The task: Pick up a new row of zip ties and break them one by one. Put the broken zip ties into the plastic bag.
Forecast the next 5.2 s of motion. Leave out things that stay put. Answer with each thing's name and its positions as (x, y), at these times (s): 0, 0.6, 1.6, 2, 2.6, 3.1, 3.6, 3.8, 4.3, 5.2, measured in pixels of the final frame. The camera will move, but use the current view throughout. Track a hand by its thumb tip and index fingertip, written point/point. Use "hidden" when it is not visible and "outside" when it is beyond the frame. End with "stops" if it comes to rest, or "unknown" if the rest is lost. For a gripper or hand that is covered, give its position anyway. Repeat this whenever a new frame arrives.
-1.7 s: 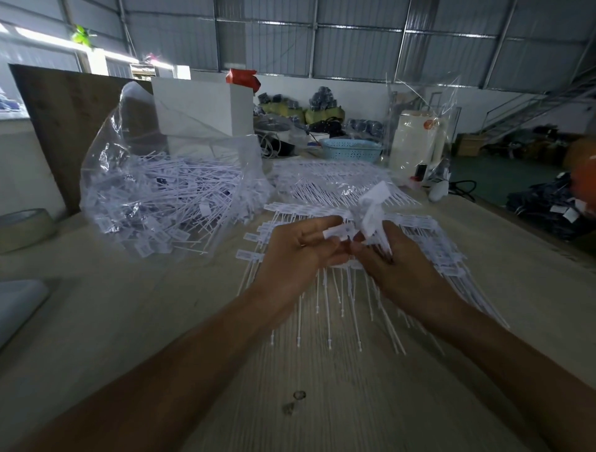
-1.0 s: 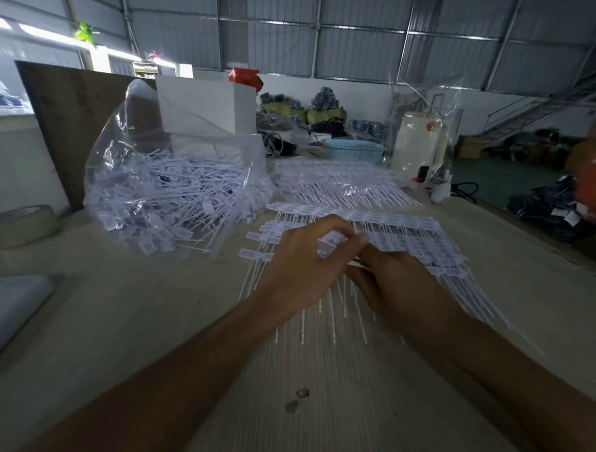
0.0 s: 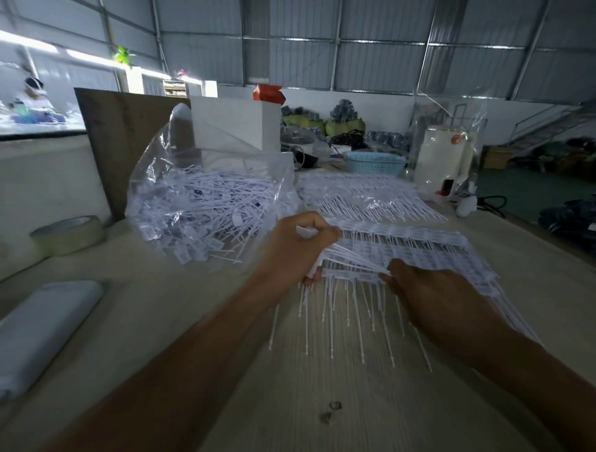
clear plastic bag of zip ties: (212, 200) (209, 192) (177, 195) (191, 194) (230, 216) stops
bunch of loose white zip ties: (349, 258) (253, 158) hidden hidden hidden hidden hidden hidden hidden hidden
row of joined white zip ties: (363, 278) (363, 278) (363, 278) (363, 278) (370, 280) (374, 258) (384, 253) (378, 252) (286, 299) (291, 306)
left hand: (337, 227)/(331, 241) (203, 213)/(196, 197) (136, 200)/(149, 207) (152, 192)/(153, 187) (335, 273)/(338, 260) (335, 251)/(334, 239) (332, 246)/(328, 235) (336, 233)/(328, 237) (417, 287)/(418, 268) (424, 307)/(427, 295)
right hand: (386, 280)/(397, 284) (293, 184)/(301, 193) (231, 189)/(230, 178) (208, 212)/(203, 187) (457, 291)/(448, 281) (461, 278)/(459, 270) (502, 277)/(485, 267) (498, 267)/(481, 259) (437, 277)/(427, 280) (452, 265)/(450, 256)

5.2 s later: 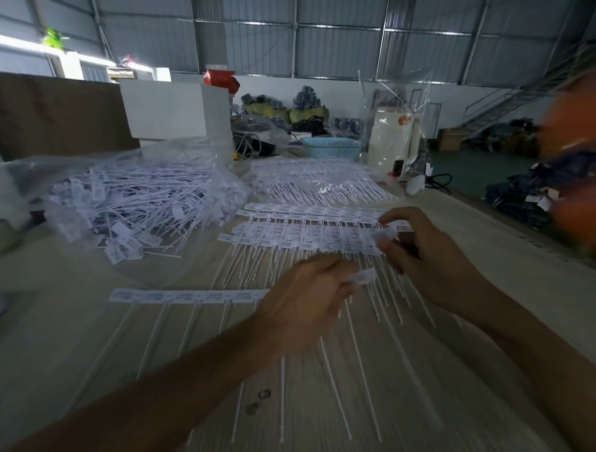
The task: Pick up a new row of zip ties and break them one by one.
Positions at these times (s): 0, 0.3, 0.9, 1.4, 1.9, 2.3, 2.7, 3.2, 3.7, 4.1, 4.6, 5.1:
row of joined white zip ties: (247, 296) (237, 293) (238, 286) (239, 285) (237, 297) (242, 284) (243, 279) (238, 283) (234, 289) (236, 284) (245, 281) (245, 280)
bunch of loose white zip ties: (399, 227) (370, 248) (374, 258) (378, 235) (372, 247) (382, 234) (361, 238) (359, 236) (360, 235) (353, 247) (346, 235) (360, 230)
left hand: (355, 283)/(358, 271) (348, 269)/(346, 259) (338, 260)/(348, 247) (320, 270)/(337, 255) (337, 271)/(346, 269) (347, 270)/(346, 246) (342, 265)/(348, 238) (330, 268)/(330, 251) (332, 251)/(341, 259) (318, 270)/(336, 263) (347, 266)/(337, 251) (331, 269)/(338, 245)
right hand: (380, 238)/(377, 230) (364, 243)/(361, 278) (354, 267)/(368, 285) (360, 248)/(378, 270) (367, 253)/(372, 268) (374, 237)/(373, 258) (353, 244)/(360, 277) (351, 246)/(362, 276) (354, 247)/(357, 269) (356, 258)/(367, 275) (349, 242)/(351, 277) (355, 245)/(361, 267)

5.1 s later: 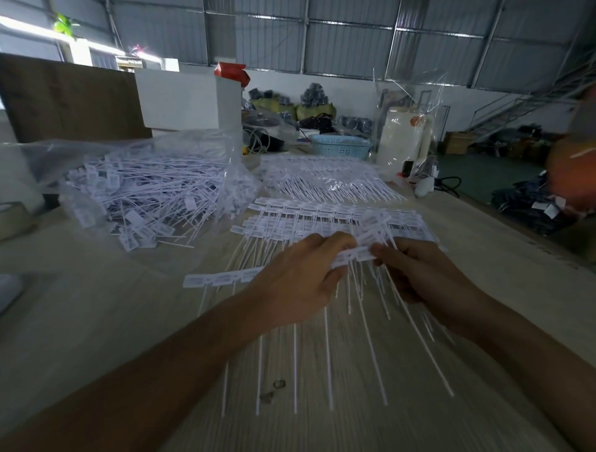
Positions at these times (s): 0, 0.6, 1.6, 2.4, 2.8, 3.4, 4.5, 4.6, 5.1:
row of joined white zip ties: (259, 273) (243, 282) (273, 267) (315, 278) (314, 282) (315, 253) (319, 279) (317, 278) (308, 280)
bunch of loose white zip ties: (377, 228) (378, 222) (376, 228) (388, 226) (383, 228) (381, 202) (381, 216) (380, 215) (445, 181)
left hand: (346, 266)/(354, 242) (336, 252)/(343, 268) (360, 270)/(363, 249) (348, 256)/(359, 250) (352, 257)/(358, 271) (337, 253)/(347, 224) (345, 263)/(350, 259) (346, 262)/(352, 258) (334, 266)/(342, 260)
right hand: (372, 244)/(376, 265) (366, 254)/(377, 267) (364, 247)/(363, 272) (372, 241)/(363, 264) (375, 247)/(379, 229) (366, 217)/(358, 244) (360, 243)/(372, 272) (366, 243)/(375, 263) (421, 203)/(422, 228)

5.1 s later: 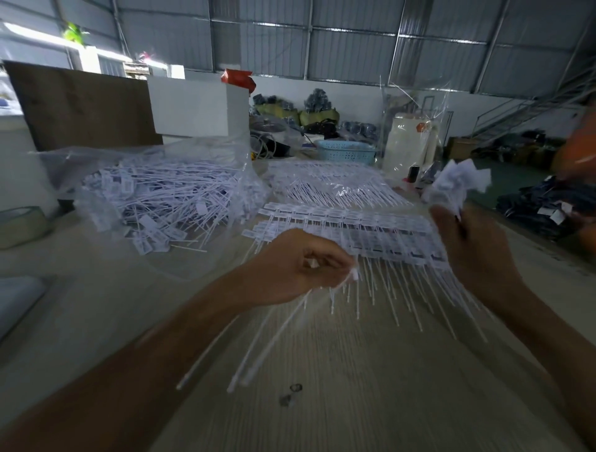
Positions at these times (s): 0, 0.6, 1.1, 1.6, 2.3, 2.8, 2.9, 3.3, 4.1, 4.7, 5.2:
row of joined white zip ties: (321, 284) (336, 249) (335, 241) (348, 245) (347, 236) (344, 236) (349, 239) (341, 259) (342, 236) (345, 236) (322, 226)
bunch of loose white zip ties: (456, 188) (416, 207) (387, 211) (408, 206) (455, 190) (404, 203) (390, 209) (431, 193) (393, 213) (384, 209) (444, 192)
left hand: (348, 271)/(354, 265) (354, 250)/(357, 239) (366, 242)/(350, 225) (349, 247)/(345, 229) (363, 242)/(363, 225) (351, 252)/(353, 223) (344, 245)/(346, 223) (348, 244)/(353, 261) (348, 250)/(350, 213) (335, 232)/(342, 248) (306, 224)/(323, 219)
right hand: (433, 210)/(433, 234) (385, 222)/(391, 246) (361, 236)/(363, 267) (380, 220)/(369, 253) (433, 205)/(419, 236) (379, 224)/(381, 253) (371, 230)/(374, 260) (420, 212)/(415, 229) (364, 234)/(381, 262) (369, 241)/(378, 261) (432, 206)/(414, 233)

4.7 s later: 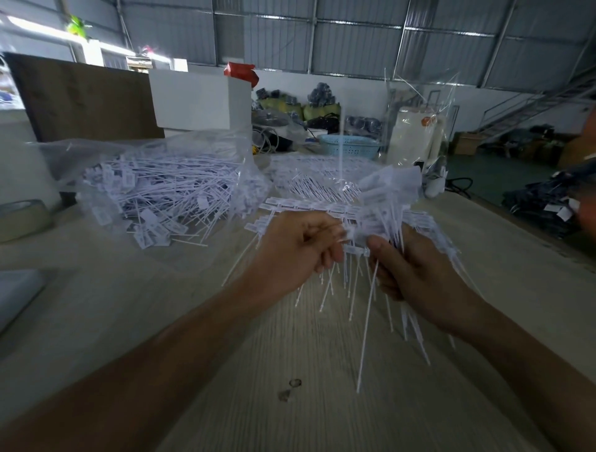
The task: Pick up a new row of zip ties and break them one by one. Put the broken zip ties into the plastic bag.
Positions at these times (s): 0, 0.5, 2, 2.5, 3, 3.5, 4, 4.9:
clear plastic bag of zip ties: (170, 192) (170, 192) (173, 178) (171, 179) (157, 183) (161, 187) (167, 186) (168, 191)
row of joined white zip ties: (347, 231) (325, 221) hidden hidden hidden hidden hidden hidden
bunch of loose white zip ties: (388, 203) (451, 186) (286, 104) (136, 188) (167, 190) hidden hidden hidden
single white zip tie: hidden hidden hidden hidden (157, 271) (157, 271) (161, 268) (214, 231)
left hand: (338, 226)/(344, 243) (309, 218)/(326, 214) (137, 160)/(102, 142) (72, 192)/(41, 196) (0, 171)/(34, 181) (106, 204)/(34, 207) (92, 207)/(69, 206) (71, 222)/(56, 225)
right hand: (372, 236)/(381, 257) (438, 200)/(419, 229) (260, 109)/(250, 154) (154, 195)/(150, 190) (186, 200)/(189, 195) (181, 198)/(172, 164) (193, 243)/(184, 242) (258, 229)/(250, 233)

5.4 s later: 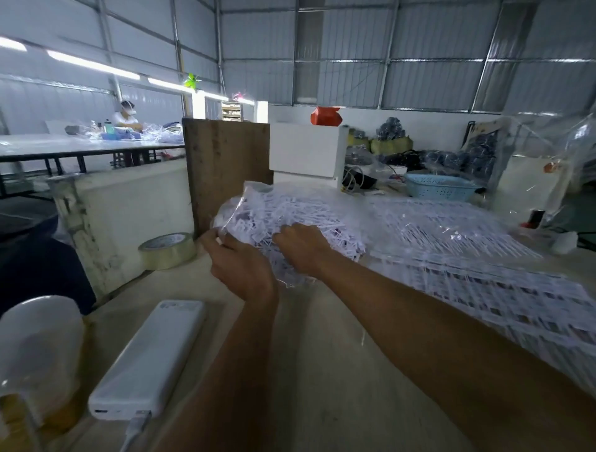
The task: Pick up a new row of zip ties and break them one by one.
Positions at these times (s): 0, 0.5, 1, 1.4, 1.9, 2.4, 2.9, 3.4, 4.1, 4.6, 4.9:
clear plastic bag of zip ties: (289, 224) (294, 221) (302, 234) stops
row of joined white zip ties: (474, 314) (487, 316) (497, 318) (528, 325) (571, 281) (481, 309) (439, 331) (433, 346) (444, 332) (455, 335) (454, 337)
bunch of loose white zip ties: hidden hidden hidden hidden hidden hidden hidden outside outside outside (591, 335)
left hand: (215, 234)/(217, 233) (247, 229)/(218, 211) (446, 328)/(447, 313) (463, 301)/(460, 268) (585, 291)/(576, 279) (470, 301)/(471, 293) (544, 330)/(539, 311) (542, 334)/(551, 321) (556, 338)/(555, 323) (575, 343)/(572, 331) (578, 350)/(558, 332)
right hand: (291, 245)/(280, 237) (321, 245)/(316, 247) (565, 348)/(557, 332) (580, 341)/(571, 325) outside (590, 333)/(581, 334) (590, 325)/outside outside outside/(581, 341) outside (577, 326)/(567, 355)

